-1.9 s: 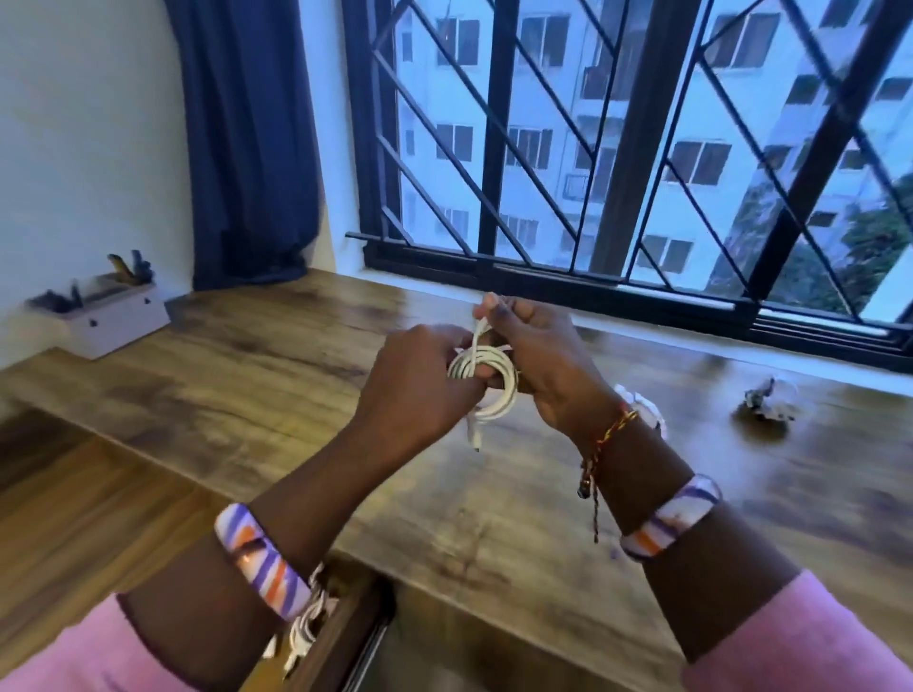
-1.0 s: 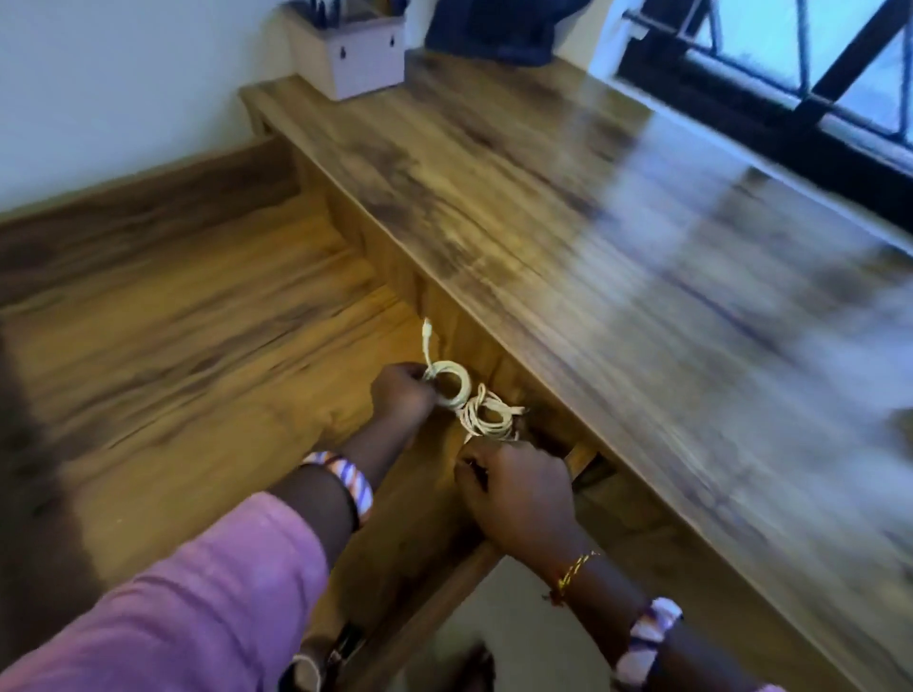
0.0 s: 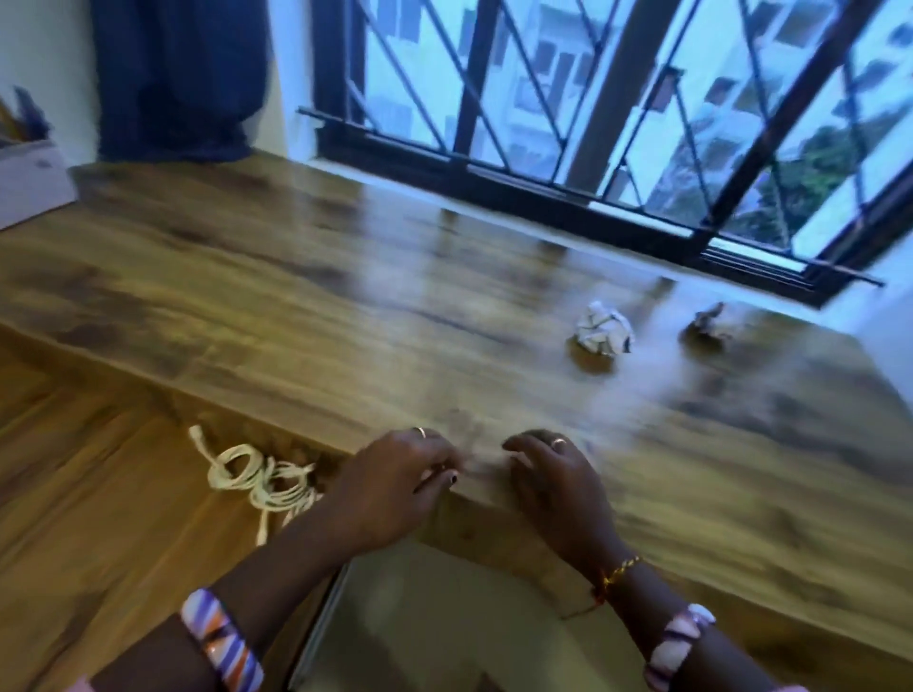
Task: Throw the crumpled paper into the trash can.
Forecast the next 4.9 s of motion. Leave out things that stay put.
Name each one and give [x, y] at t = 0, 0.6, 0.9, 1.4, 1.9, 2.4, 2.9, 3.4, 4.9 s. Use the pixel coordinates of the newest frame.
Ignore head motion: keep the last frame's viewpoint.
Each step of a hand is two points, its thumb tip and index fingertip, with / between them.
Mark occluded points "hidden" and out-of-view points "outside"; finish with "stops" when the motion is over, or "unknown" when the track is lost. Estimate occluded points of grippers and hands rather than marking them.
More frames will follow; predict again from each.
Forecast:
wooden desk drawer: [114, 528] [114, 528] [114, 528] [114, 528] [8, 614] [68, 537] [114, 444] [126, 410] hidden
crumpled white paper ball: [603, 331] [603, 331] [603, 331] [603, 331] [603, 331] [603, 331] [603, 331] [603, 331] [568, 333]
crumpled white paper ball: [712, 322] [712, 322] [712, 322] [712, 322] [712, 322] [712, 322] [712, 322] [712, 322] [667, 336]
left hand: [457, 471]/[461, 474] [642, 374]/[625, 307] [629, 379]/[608, 313] [539, 595]/[547, 520] outside outside [168, 489]/[50, 572] [342, 411]/[278, 451] [631, 341]/[613, 346]
right hand: [515, 467]/[504, 452] [705, 455]/[696, 437] [704, 454]/[696, 431] [552, 608]/[550, 545] outside outside outside/[311, 556] [390, 538]/[392, 479] [689, 326]/[684, 304]

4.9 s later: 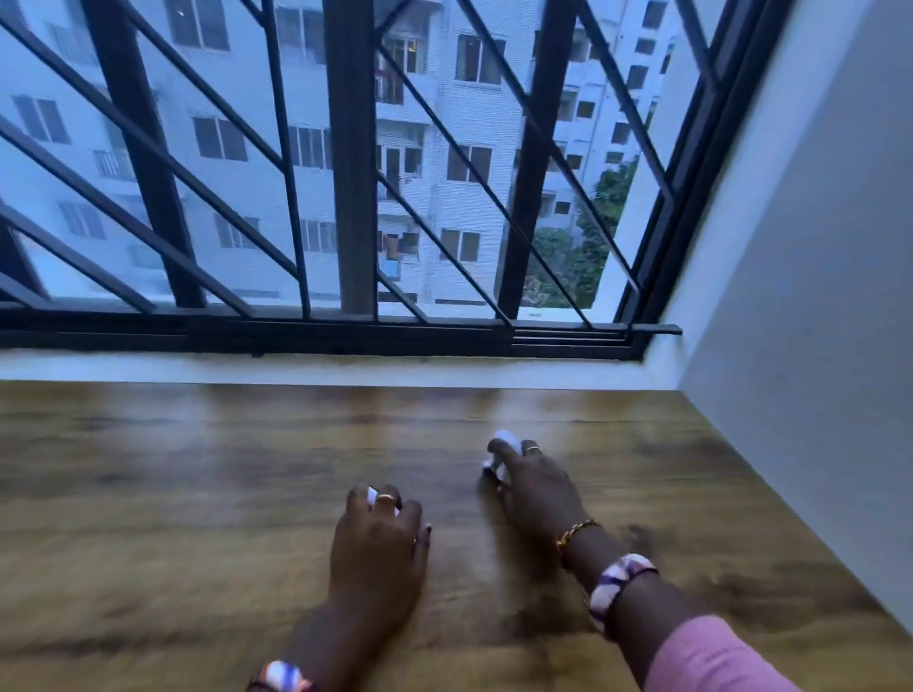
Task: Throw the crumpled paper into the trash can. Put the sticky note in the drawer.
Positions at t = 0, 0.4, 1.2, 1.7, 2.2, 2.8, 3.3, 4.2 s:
crumpled white paper ball: [377, 501] [311, 587] hidden hidden hidden hidden hidden hidden
crumpled white paper ball: [501, 454] [396, 588] outside outside stops
left hand: [422, 534]/[408, 541] outside unknown
right hand: [500, 468]/[489, 436] outside unknown

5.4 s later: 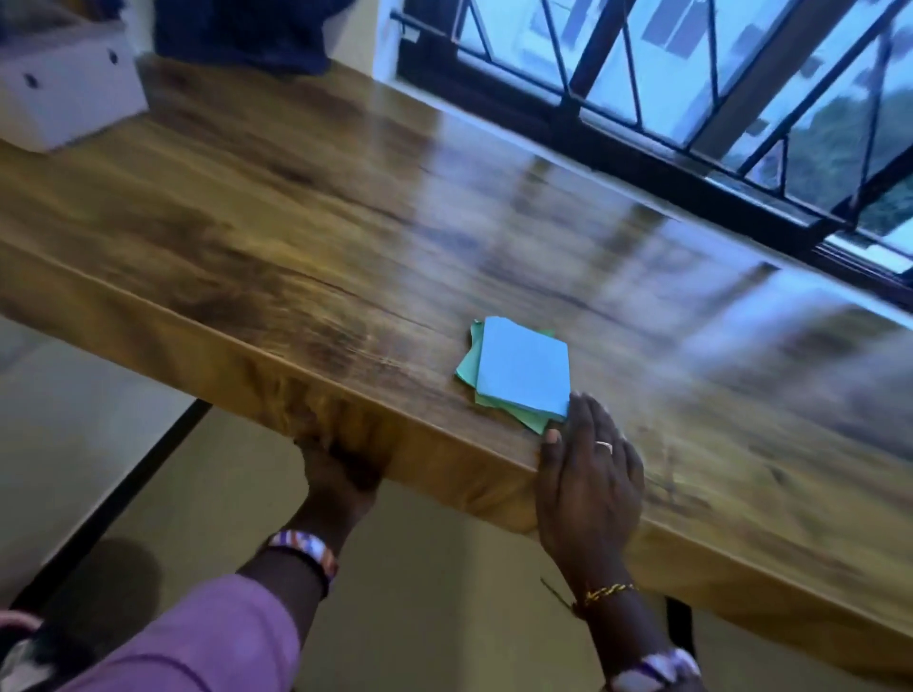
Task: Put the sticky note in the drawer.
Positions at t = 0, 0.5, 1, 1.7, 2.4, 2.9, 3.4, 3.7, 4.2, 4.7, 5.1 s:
wooden desk drawer: [285, 399] [240, 416] [175, 442] [139, 515] [83, 524] stops
blue sticky note: [524, 367] [524, 367] [524, 367] [524, 367] [524, 367] [524, 367] [512, 365] [520, 360] [512, 539] outside outside
green sticky note: [525, 414] [525, 414] [525, 414] [525, 414] [525, 414] [525, 414] [516, 418] [527, 417] outside hidden hidden
green sticky note: [468, 365] [468, 365] [468, 365] [468, 365] [468, 365] [468, 365] [433, 449] [397, 537] outside hidden hidden
left hand: [308, 417]/[360, 411] [249, 532]/[283, 515] outside outside outside [519, 659]/[499, 600] [502, 366]/[464, 326] [522, 371]/[497, 349] outside unknown
right hand: [559, 428]/[575, 398] [451, 624]/[457, 549] outside outside unknown

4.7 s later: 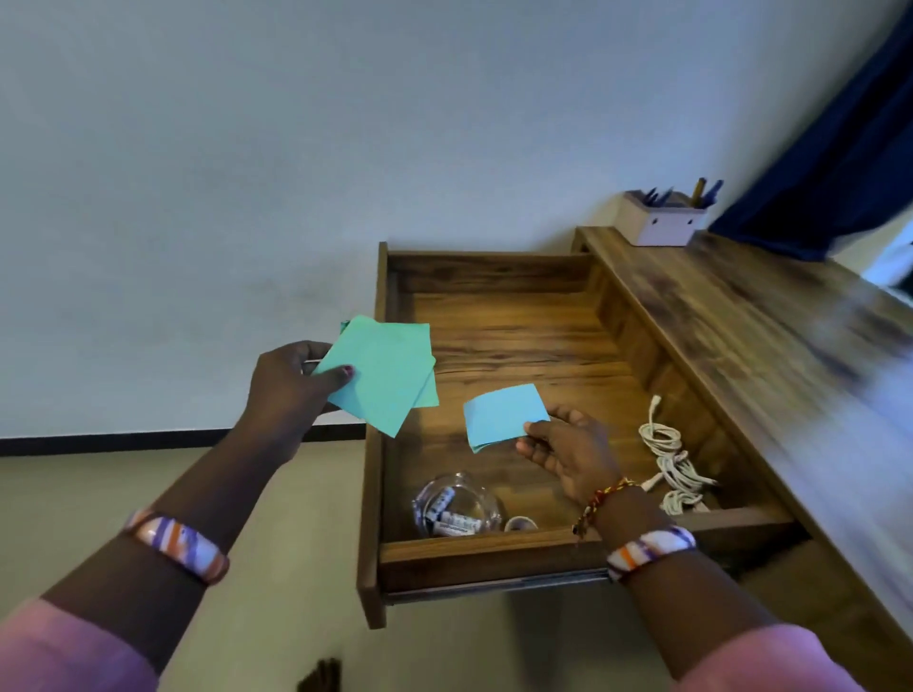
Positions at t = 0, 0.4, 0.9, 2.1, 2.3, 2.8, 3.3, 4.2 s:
wooden desk drawer: [528, 399] [528, 399] [528, 399] [528, 399] [528, 399] [545, 420] [554, 410] [632, 425]
blue sticky note: [506, 415] [436, 440] [441, 436] [441, 436] [441, 436] [441, 436] [441, 436] hidden
green sticky note: [379, 372] [355, 343] [461, 332] [448, 385] [447, 415] [431, 378] [431, 378] hidden
green sticky note: [427, 392] [385, 370] [473, 363] [460, 359] [456, 386] [438, 362] [438, 362] hidden
left hand: [353, 365]/[342, 348] [334, 328]/[331, 315] [448, 312]/[450, 312] [426, 334]/[441, 343] [383, 348]/[413, 361] [378, 358]/[403, 357] [407, 365]/[438, 355] [615, 376]/[675, 336]
right hand: [523, 431]/[536, 412] [442, 461]/[462, 449] [502, 350]/[493, 349] [473, 392]/[489, 388] [447, 403]/[471, 391] [399, 362]/[416, 379] [400, 428]/[441, 437] [670, 437]/[729, 427]

